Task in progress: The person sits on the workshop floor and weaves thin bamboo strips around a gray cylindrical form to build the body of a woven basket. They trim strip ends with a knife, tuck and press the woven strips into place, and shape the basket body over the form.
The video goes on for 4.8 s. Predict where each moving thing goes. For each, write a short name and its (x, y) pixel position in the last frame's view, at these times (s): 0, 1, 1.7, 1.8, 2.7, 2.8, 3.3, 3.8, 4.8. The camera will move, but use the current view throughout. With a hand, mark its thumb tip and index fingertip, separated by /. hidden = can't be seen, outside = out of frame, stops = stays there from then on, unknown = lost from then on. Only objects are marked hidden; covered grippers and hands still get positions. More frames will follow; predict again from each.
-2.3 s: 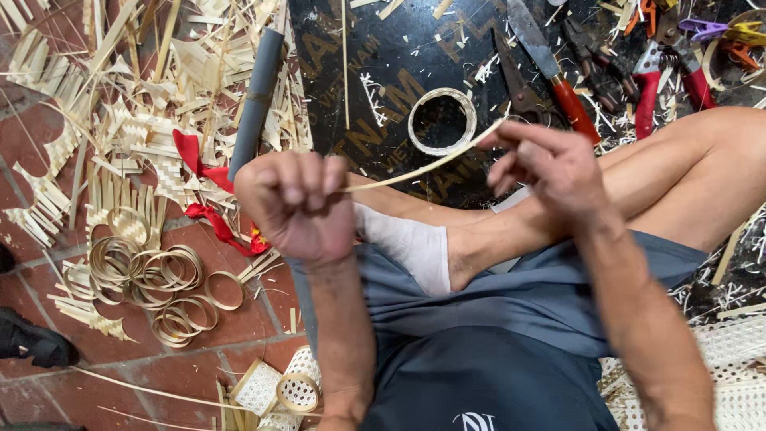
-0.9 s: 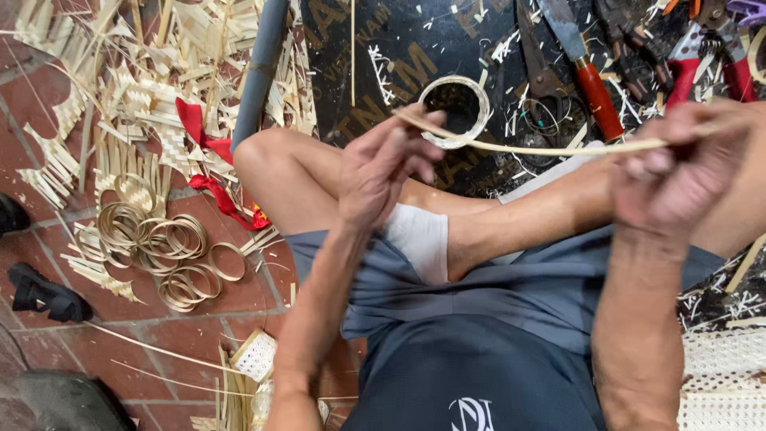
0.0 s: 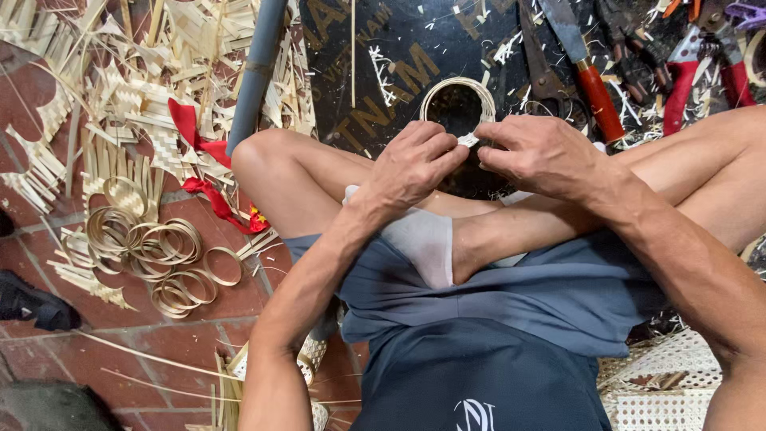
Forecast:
woven bamboo basket body: (457, 111) (453, 117) (458, 113) (458, 111) (460, 116) (462, 117) (465, 119) (468, 119) (425, 161)
thin flexible bamboo strip: (457, 80) (455, 85) (459, 84) (459, 85) (460, 90) (462, 94) (465, 95) (469, 95) hidden
left hand: (449, 166)/(462, 149) (448, 149)/(452, 147) (445, 168)/(447, 155) (446, 167)/(448, 152) (445, 162)/(449, 153) (447, 163)/(449, 155) (450, 166)/(454, 150) (451, 165)/(453, 158) (410, 245)/(419, 212)
right hand: (499, 163)/(489, 153) (487, 162)/(478, 152) (456, 139)/(464, 139) (460, 143)/(468, 143) (475, 145)/(473, 148) (476, 158)/(475, 162) (482, 157)/(486, 159) (482, 155)/(487, 160) (470, 234)/(447, 208)

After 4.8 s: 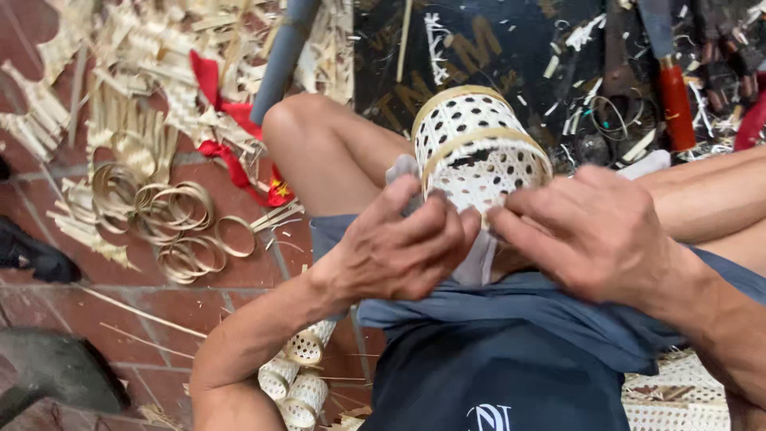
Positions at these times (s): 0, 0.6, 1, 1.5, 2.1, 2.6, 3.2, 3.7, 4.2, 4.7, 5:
woven bamboo basket body: (479, 153) (445, 196) (439, 186) (429, 163) (431, 154) (438, 196) (440, 200) (436, 201) (429, 199) stops
left hand: (450, 242)/(467, 210) (431, 257)/(445, 232) (431, 239)/(450, 214) (437, 211)/(452, 194) (423, 198)/(436, 176) (423, 258)/(435, 234) (434, 250)/(435, 239) (429, 249)/(433, 238) (419, 242)/(423, 230) (419, 238)/(421, 229) (423, 236)/(421, 236)
right hand: (519, 238)/(499, 209) (491, 254)/(470, 229) (461, 233)/(460, 211) (466, 136)/(475, 123) (431, 119)/(451, 98) (479, 247)/(465, 231) (483, 243)/(477, 231) (480, 246)/(475, 230) (477, 254)/(467, 226) (482, 247)/(460, 219) (480, 248)/(459, 217)

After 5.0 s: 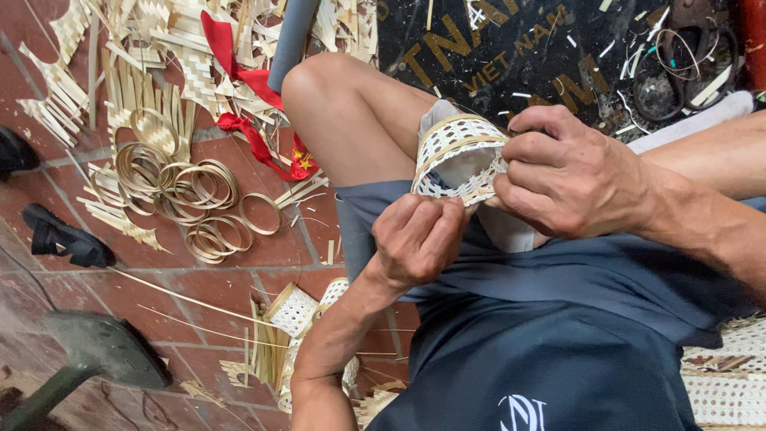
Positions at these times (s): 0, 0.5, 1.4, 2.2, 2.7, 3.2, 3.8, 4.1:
woven bamboo basket body: (461, 159) (461, 155) (464, 156) (466, 141) (508, 143) (496, 129) (487, 124) (484, 121)
left hand: (458, 201)/(456, 200) (457, 208)/(474, 184) (469, 217)/(479, 201) (492, 179)/(485, 162) (474, 115)/(469, 65) (461, 96)/(455, 76) (462, 79)/(468, 66) (461, 76)/(459, 54)
right hand: (522, 211)/(498, 178) (521, 218)/(495, 184) (516, 221)/(501, 210) (519, 163)/(523, 127) (505, 93)/(497, 73) (504, 86)/(500, 74) (503, 80)/(500, 71) (498, 87)/(507, 70)

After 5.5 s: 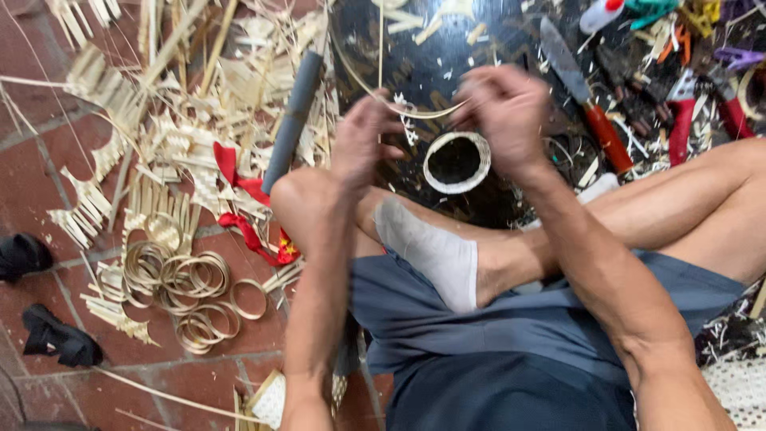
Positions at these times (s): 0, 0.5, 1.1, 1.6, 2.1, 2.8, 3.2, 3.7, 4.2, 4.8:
red-handled knife: (586, 102) (586, 102) (586, 102) (586, 102) (586, 102) (586, 102) (586, 102) (586, 102) (563, 55) (412, 191)
brown bamboo slat: hidden hidden hidden hidden hidden outside outside (390, 92) (359, 130) (388, 133)
left hand: (371, 98)/(384, 93) (387, 104)/(375, 98) (284, 93)/(242, 81) (351, 85)/(347, 75) (381, 90)/(373, 75) (393, 97)/(384, 78) (394, 82)/(387, 66) (339, 65)/(335, 36) (341, 97)/(330, 70) (388, 137)/(382, 122)
right hand: (465, 86)/(459, 84) outside outside outside outside outside outside (497, 95)/(495, 89) (574, 68)/(571, 36) (437, 167)/(398, 124)

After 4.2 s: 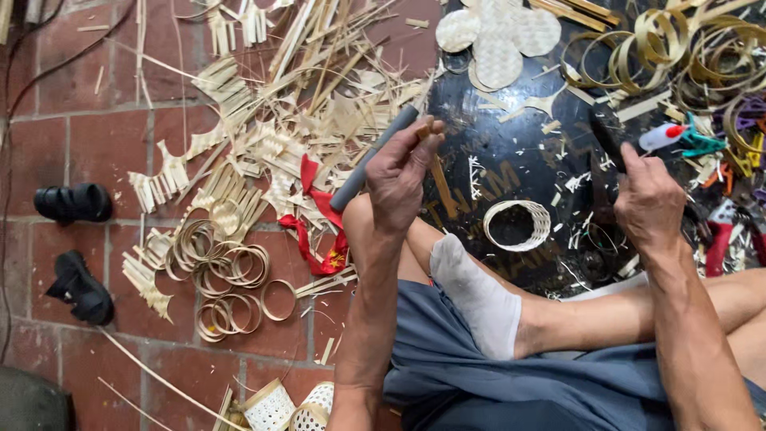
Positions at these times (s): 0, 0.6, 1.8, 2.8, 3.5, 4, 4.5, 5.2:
red-handled knife: (620, 162) (509, 222) (524, 259) hidden hidden (563, 74) (541, 169) (504, 224)
brown bamboo slat: (438, 174) (470, 180) (485, 167) (330, 78) (335, 85) hidden hidden hidden
brown bamboo slat: hidden hidden hidden hidden hidden (451, 68) (437, 149) (469, 173)
left hand: (434, 143)/(431, 121) (469, 184)/(470, 170) (461, 179)/(461, 159) (301, 120)/(295, 108) (384, 148)/(375, 129) (379, 88)/(387, 72) (433, 143)/(424, 127) (472, 180)/(473, 165)
right hand: (623, 176)/(625, 150) (517, 215)/(483, 175) (489, 195)/(476, 158) unknown

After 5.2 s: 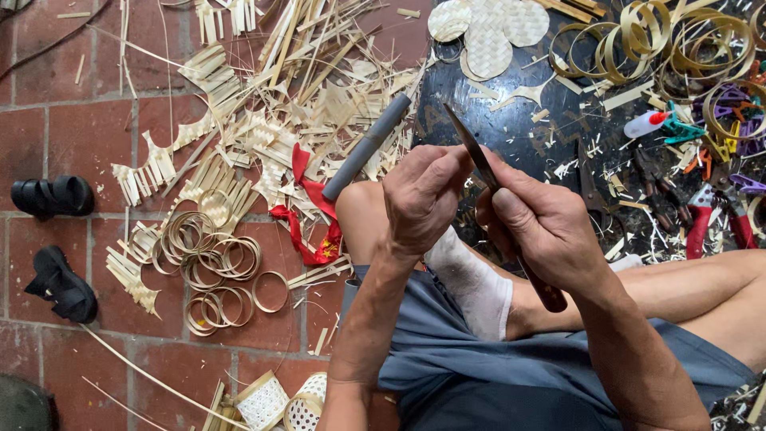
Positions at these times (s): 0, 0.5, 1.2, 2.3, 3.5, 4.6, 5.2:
red-handled knife: (500, 201) (500, 204) (508, 206) (499, 231) (520, 248) (520, 255) (567, 138)
brown bamboo slat: (464, 156) (467, 153) (469, 177) (476, 194) (509, 220) (466, 195) (426, 103)
left hand: (467, 163)/(468, 148) (465, 163)/(469, 150) (465, 166)/(467, 149) (476, 197)/(479, 184) (482, 210)/(496, 199) (479, 195)/(467, 169) (440, 106)/(441, 117)
right hand: (500, 197)/(485, 154) (491, 185)/(477, 149) (491, 189)/(473, 153) (508, 218)/(482, 189) (525, 249)/(500, 205) (496, 213)/(484, 171) (564, 146)/(576, 111)

